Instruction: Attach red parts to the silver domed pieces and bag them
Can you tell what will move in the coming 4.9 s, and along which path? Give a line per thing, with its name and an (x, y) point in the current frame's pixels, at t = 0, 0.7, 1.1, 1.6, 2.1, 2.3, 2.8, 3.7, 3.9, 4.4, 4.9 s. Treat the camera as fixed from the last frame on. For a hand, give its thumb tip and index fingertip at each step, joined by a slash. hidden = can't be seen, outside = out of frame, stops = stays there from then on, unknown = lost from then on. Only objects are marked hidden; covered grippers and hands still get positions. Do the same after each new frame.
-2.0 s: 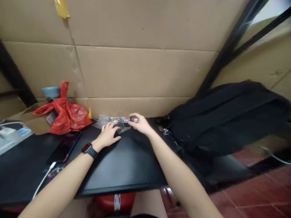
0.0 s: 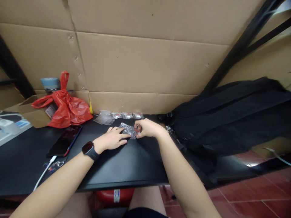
silver domed pieces with red parts: (138, 128) (134, 130) (132, 129) (131, 128) (125, 127) (124, 126) (124, 126) (122, 127) (122, 128) (124, 124) (126, 121)
small clear plastic bag: (128, 130) (127, 128) (126, 128) (124, 128) (124, 129) (123, 128) (124, 128) (122, 127) stops
left hand: (126, 141)/(131, 137) (126, 143)/(131, 138) (124, 143)/(130, 137) (124, 142)/(128, 135) (123, 141)/(128, 136) (119, 139)/(125, 136) (116, 137)/(121, 129) (117, 126)/(114, 131) (118, 126)/(115, 131) (118, 126)/(115, 129) (119, 127)/(119, 129)
right hand: (138, 138)/(136, 130) (136, 136)/(133, 132) (135, 135)/(130, 130) (131, 133)/(127, 128) (125, 128)/(124, 123) (123, 129)/(122, 124) (132, 130)/(124, 128) (128, 128)/(125, 120) (128, 127)/(124, 123) (121, 131)/(121, 127) (123, 129)/(121, 127)

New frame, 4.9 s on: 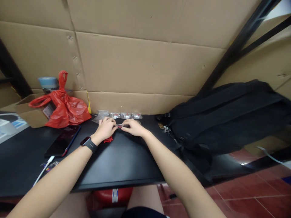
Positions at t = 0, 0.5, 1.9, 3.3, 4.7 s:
silver domed pieces with red parts: (125, 121) (127, 118) (143, 116) stops
small clear plastic bag: (119, 126) (126, 118) (144, 116) stops
silver domed piece: hidden hidden (137, 123) (132, 120) (116, 120)
small red part: hidden hidden hidden (114, 131) (115, 117)
left hand: (117, 127)/(117, 129) (118, 123)/(117, 127) (110, 130)/(111, 130) (114, 131)/(111, 132) (116, 120)/(117, 123)
right hand: (122, 129)/(120, 127) (128, 121)/(127, 117) (136, 126)/(135, 122) (130, 124)/(129, 119) (115, 128)/(118, 117)

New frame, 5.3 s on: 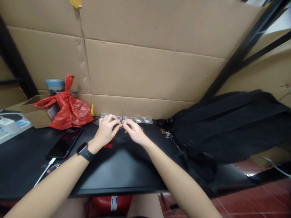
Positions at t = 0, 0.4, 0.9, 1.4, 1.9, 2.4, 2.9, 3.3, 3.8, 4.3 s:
silver domed piece: (122, 124) (123, 131) (130, 143) (130, 143) (130, 143) (130, 143) (130, 143) (130, 143) (130, 143) (127, 129)
silver domed piece: hidden hidden (138, 128) (139, 127) (128, 124) (120, 125) (123, 125) (124, 128) (123, 134) (123, 129)
small red part: (121, 124) (124, 129) (131, 142) (131, 142) (131, 142) (131, 142) (131, 142) (131, 142) (131, 142) hidden
small red part: hidden hidden hidden (113, 139) (119, 125) (118, 125) (122, 126) (120, 129) (123, 131) (121, 128)
left hand: (121, 125)/(120, 126) (125, 136)/(126, 129) (111, 138)/(112, 137) (113, 139)/(112, 140) (120, 127)/(119, 125) (121, 125)/(121, 126) (122, 125)/(121, 128) (118, 121)/(120, 123) (123, 132)/(122, 133) (120, 128)/(118, 129)
right hand: (123, 124)/(122, 129) (126, 128)/(127, 131) (134, 131)/(134, 127) (138, 130)/(137, 124) (124, 130)/(124, 122) (119, 132)/(122, 125) (125, 123)/(119, 131) (123, 128)/(123, 133) (125, 132)/(127, 136) (126, 129)/(127, 129)

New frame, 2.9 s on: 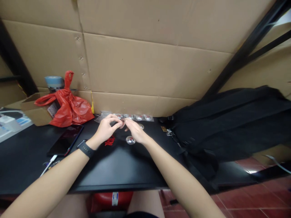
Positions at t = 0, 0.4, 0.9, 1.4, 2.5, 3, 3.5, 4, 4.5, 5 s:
silver domed piece: (130, 140) (130, 140) (130, 140) (128, 127) (126, 127) (130, 122) (138, 118) (136, 130) (131, 130) (127, 127)
silver domed piece: (124, 123) (125, 126) (123, 132) (123, 127) (125, 125) (129, 120) (137, 116) (136, 129) (130, 128) (126, 126)
small clear plastic bag: hidden hidden hidden hidden (109, 121) (105, 118) (124, 130) stops
left hand: (123, 123)/(122, 125) (118, 118)/(120, 121) (123, 130)/(123, 131) (120, 126)/(119, 127) (109, 122)/(107, 128) (100, 122)/(103, 119) (120, 138)/(122, 139) (127, 140)/(128, 136) (124, 145)/(129, 140) (122, 143)/(128, 139)
right hand: (126, 120)/(120, 128) (124, 126)/(124, 131) (126, 130)/(128, 133) (126, 127)/(128, 127) (121, 128)/(122, 122) (127, 124)/(127, 118) (133, 119)/(133, 114) (133, 139)/(132, 132) (128, 138)/(129, 130) (126, 131)/(126, 125)

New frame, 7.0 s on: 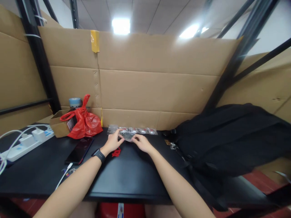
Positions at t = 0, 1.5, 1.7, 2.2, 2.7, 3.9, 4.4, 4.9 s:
silver domed piece: (128, 137) (131, 133) (132, 129) stops
silver domed piece: (128, 136) (131, 132) (132, 129) stops
small clear plastic bag: (127, 136) (130, 133) (131, 129) stops
left hand: (123, 140)/(124, 130) (123, 136)/(122, 139) (115, 139)/(115, 140) (113, 141)/(116, 138) (119, 145)/(121, 148) (120, 144)/(120, 144) (118, 144)/(119, 145) (120, 142)/(120, 144)
right hand: (132, 139)/(132, 142) (134, 136)/(134, 138) (136, 131)/(135, 133) (136, 130)/(137, 128) (143, 142)/(142, 140) (140, 140)/(140, 136) (139, 141)/(138, 138) (136, 139)/(136, 137)

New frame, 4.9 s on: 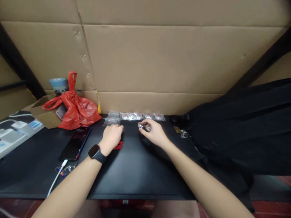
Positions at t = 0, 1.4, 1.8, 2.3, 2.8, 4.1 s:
silver domed piece: (145, 127) (142, 125) (139, 126) (134, 127) (135, 127) (140, 144)
small red part: hidden (133, 130) (132, 126) (132, 127) (132, 129) (140, 143)
left hand: (121, 131)/(121, 133) (131, 133)/(135, 132) (131, 127)/(131, 126) (134, 127)/(136, 128) (135, 128)/(135, 130) (127, 130)/(128, 130)
right hand: (141, 129)/(141, 125) (138, 129)/(142, 124) (138, 132)/(141, 123) (134, 136)/(138, 128) (138, 129)/(136, 133) (145, 129)/(145, 122)

